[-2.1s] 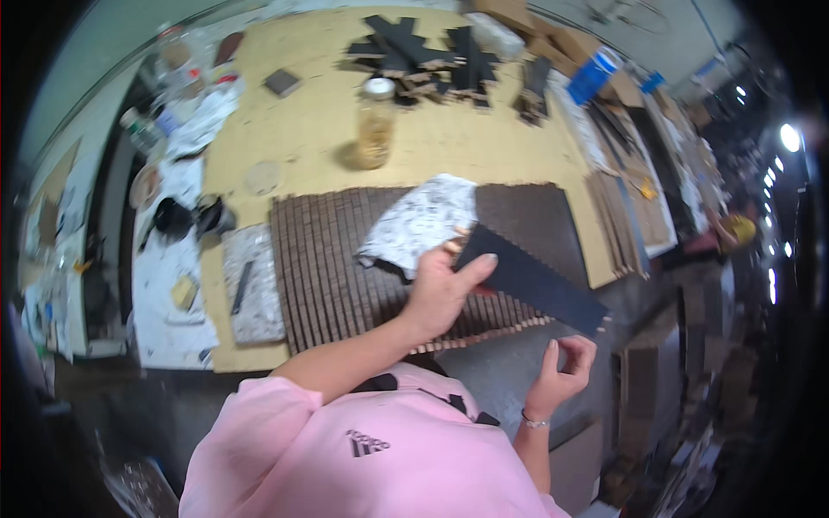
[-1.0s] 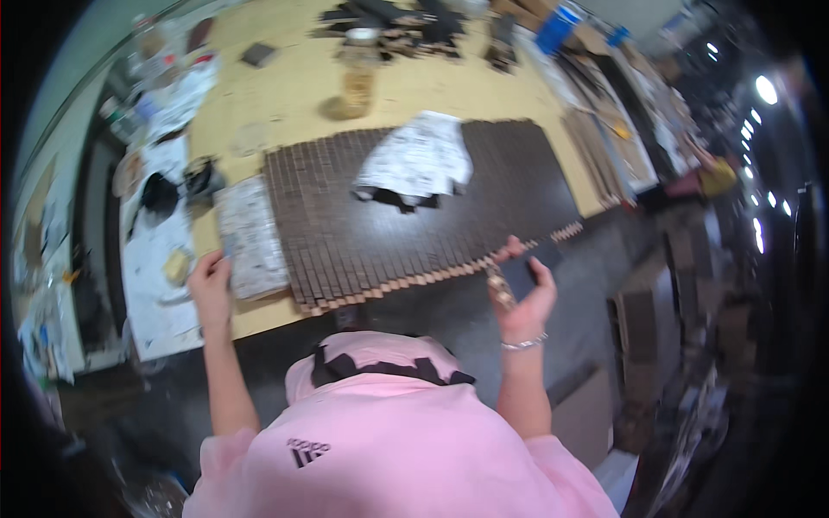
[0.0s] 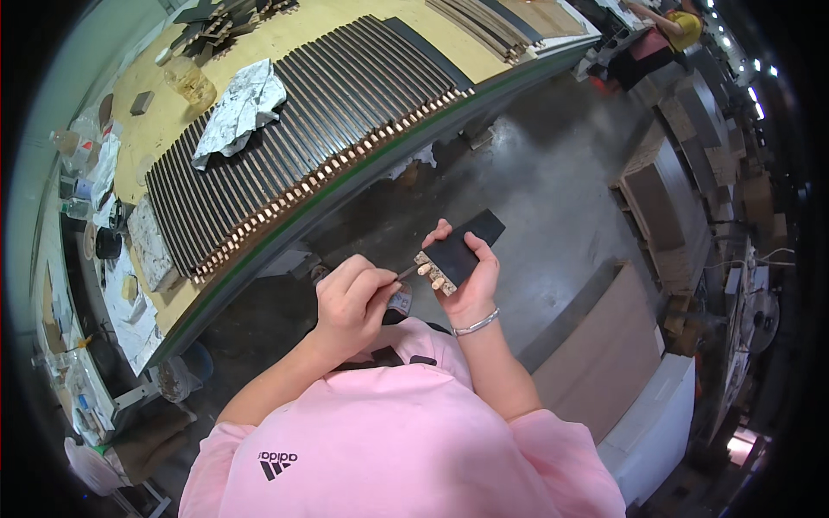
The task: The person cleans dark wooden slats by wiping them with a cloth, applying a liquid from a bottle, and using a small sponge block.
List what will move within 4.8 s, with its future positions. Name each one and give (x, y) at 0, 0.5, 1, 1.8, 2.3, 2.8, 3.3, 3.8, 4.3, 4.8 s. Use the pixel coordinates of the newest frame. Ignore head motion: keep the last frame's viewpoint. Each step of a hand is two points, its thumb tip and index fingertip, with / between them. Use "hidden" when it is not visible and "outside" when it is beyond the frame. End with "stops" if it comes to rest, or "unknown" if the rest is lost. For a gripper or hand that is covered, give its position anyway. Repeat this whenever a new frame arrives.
thin metal scraper blade: (404, 275) (420, 269) (427, 273) (409, 281) (390, 273) (400, 288) (395, 282) (404, 313) (424, 294) (418, 289)
left hand: (388, 280)/(385, 275) (401, 272)/(400, 269) (412, 288)/(414, 284) (398, 292)/(396, 288) (382, 288)/(380, 287) (377, 290)/(388, 280) (373, 290)/(383, 278) (394, 310)/(398, 304) (411, 306)/(408, 301) (408, 300)/(404, 297)

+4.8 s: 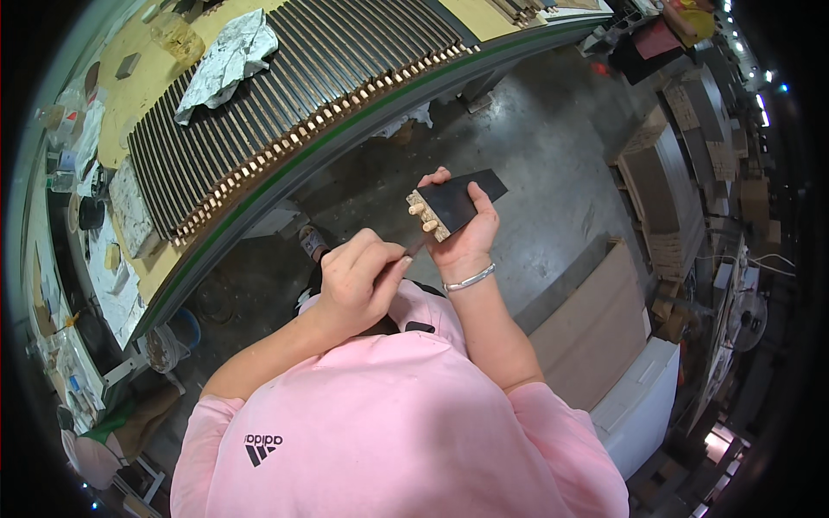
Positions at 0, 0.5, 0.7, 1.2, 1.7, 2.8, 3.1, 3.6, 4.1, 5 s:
dark wooden slat with dowels: (457, 202) (455, 205) (453, 205) (456, 204) hidden (455, 208) (455, 209) (472, 202) (395, 121) (364, 7)
thin metal scraper blade: (414, 249) (408, 248) (392, 235) (404, 238) (401, 240) (411, 268) (408, 262) (184, 208) (133, 240) (133, 240)
stained white cloth: (228, 63) (228, 63) (228, 63) (228, 63) (228, 63) (228, 63) (228, 63) (228, 63) (228, 63) (292, 138)
left hand: (403, 261)/(399, 258) (393, 258)/(392, 255) (380, 248)/(379, 243) (383, 247)/(382, 243) (383, 255)/(383, 250) (401, 267)/(402, 263) (395, 262)/(398, 257) (178, 232)/(175, 229) (136, 181)/(132, 172) (259, 133)/(277, 127)

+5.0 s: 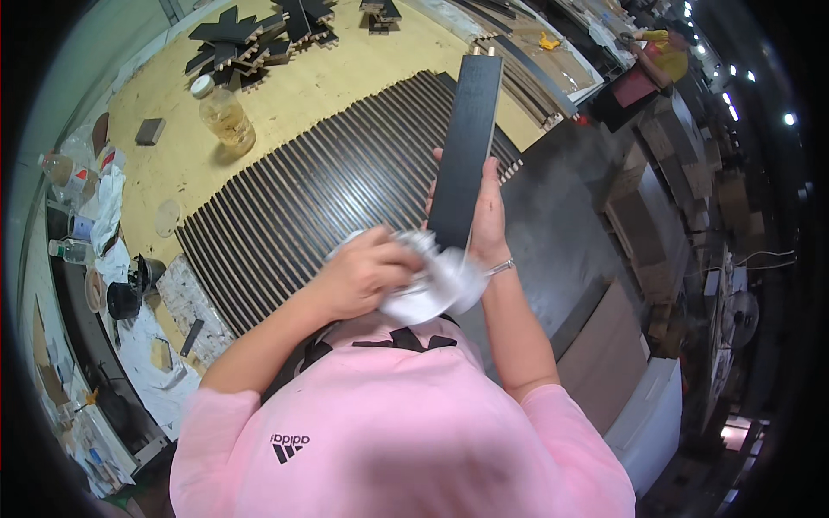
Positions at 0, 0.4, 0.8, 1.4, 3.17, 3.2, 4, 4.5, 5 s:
dark wooden slat with dowels: (465, 149) (474, 111) (427, 174) (441, 213) (377, 185) stops
stained white cloth: (417, 276) (432, 216) (426, 169) (391, 127) (315, 227) (313, 229) (243, 268) (230, 240) (243, 239)
clear bottle of yellowish liquid: (224, 117) (224, 117) (224, 117) (224, 117) (224, 117) (224, 117) (223, 112) (251, 158) (272, 150)
left hand: (378, 266)/(400, 264) (405, 249)/(424, 240) (424, 193)/(438, 170) (381, 136)/(392, 117) (267, 216)/(293, 194) (265, 217)/(291, 196) (204, 273)/(222, 245) (192, 238)/(210, 213) (207, 235)/(226, 211)
right hand: (499, 159)/(440, 154) (504, 127)/(443, 121) (461, 166)/(416, 189) (480, 212)/(425, 240) (368, 175)/(361, 163) (360, 179)/(351, 168) (228, 137)/(238, 96) (286, 158)/(252, 139) (306, 145)/(274, 135)

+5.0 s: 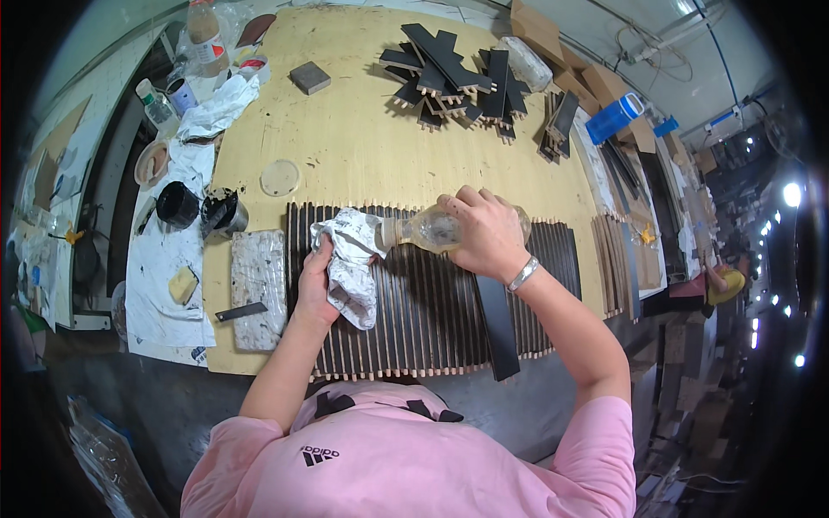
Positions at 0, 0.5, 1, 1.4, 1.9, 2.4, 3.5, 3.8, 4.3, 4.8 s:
dark wooden slat with dowels: (494, 307) (494, 307) (494, 307) (490, 302) (478, 307) (480, 304) (502, 320) (503, 332) (501, 321) (577, 342)
stained white cloth: (350, 263) (338, 268) (299, 300) (360, 286) (471, 281) (462, 253) (524, 383) (496, 267) (469, 234) (506, 335)
clear bottle of yellowish liquid: (448, 229) (435, 226) (369, 131) stops
left hand: (321, 236)/(347, 224) (307, 244)/(334, 231) (264, 288)/(286, 268) (321, 275)/(335, 259) (452, 296)/(479, 287) (456, 275)/(474, 264) (490, 381)/(517, 380) (482, 273)/(504, 267) (474, 226)/(475, 223) (515, 297)/(514, 288)
right hand: (466, 238)/(446, 208) (453, 236)/(435, 203) (359, 155)/(378, 117) (468, 256)/(496, 225) (477, 367)/(506, 345) (476, 363)/(504, 342) (535, 372)/(510, 364) (533, 372)/(504, 372) (525, 375)/(504, 380) (598, 395)/(597, 351)

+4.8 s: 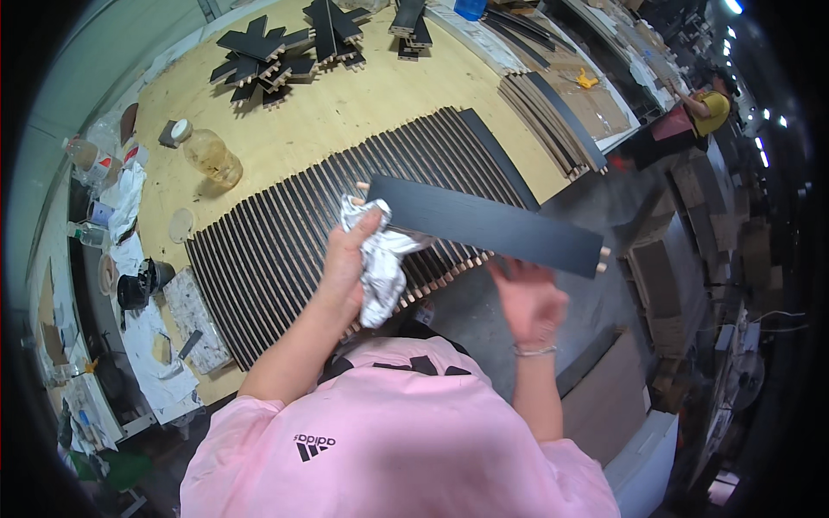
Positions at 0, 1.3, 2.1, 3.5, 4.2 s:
dark wooden slat with dowels: (487, 225) (513, 212) (426, 212) (379, 197) (408, 213)
stained white cloth: (378, 259) (394, 286) (309, 254) stops
small yellow sponge block: (161, 347) (161, 347) (161, 347) (362, 293) (377, 301)
left hand: (379, 213)/(385, 203) (390, 296)/(415, 271) (270, 276)/(258, 251) (356, 320)/(370, 297) (368, 326)/(389, 305)
right hand: (553, 284)/(534, 224) (524, 192)/(486, 192) (451, 194)/(426, 201) (425, 172)/(380, 202) (445, 185)/(409, 206)

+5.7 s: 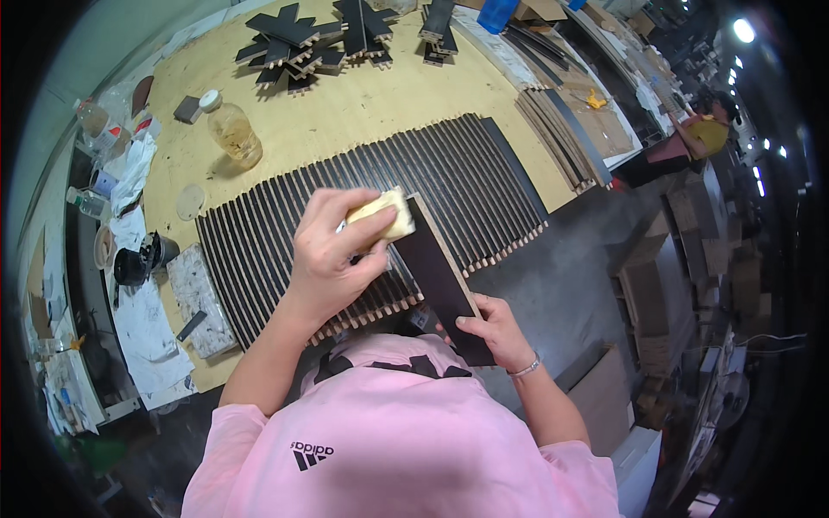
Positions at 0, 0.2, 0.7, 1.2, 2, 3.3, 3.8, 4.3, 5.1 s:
dark wooden slat with dowels: (442, 280) (450, 278) (457, 275) (473, 285) (494, 261) (504, 242) (454, 223) (402, 219) (574, 134)
stained white cloth: (318, 255) (318, 255) (318, 255) (318, 255) (318, 255) (318, 255) (318, 255) (318, 255) (343, 227)
small yellow sponge block: (381, 216) (376, 221) (354, 230) (369, 242) (409, 233) (152, 285) (150, 301) (149, 315) (149, 315)
left hand: (374, 243)/(389, 211) (373, 246)/(387, 214) (345, 247)/(353, 214) (360, 261)/(369, 226) (393, 255)/(409, 223) (160, 291)/(147, 282) (155, 286)/(147, 277) (395, 320)/(403, 305) (364, 247)/(360, 220)
right hand: (458, 323)/(445, 308) (466, 321)/(453, 307) (473, 323)/(460, 298) (499, 321)/(461, 301) (516, 267)/(477, 265) (527, 220)/(490, 214) (481, 201)/(431, 204) (424, 214)/(386, 214) (567, 149)/(579, 134)

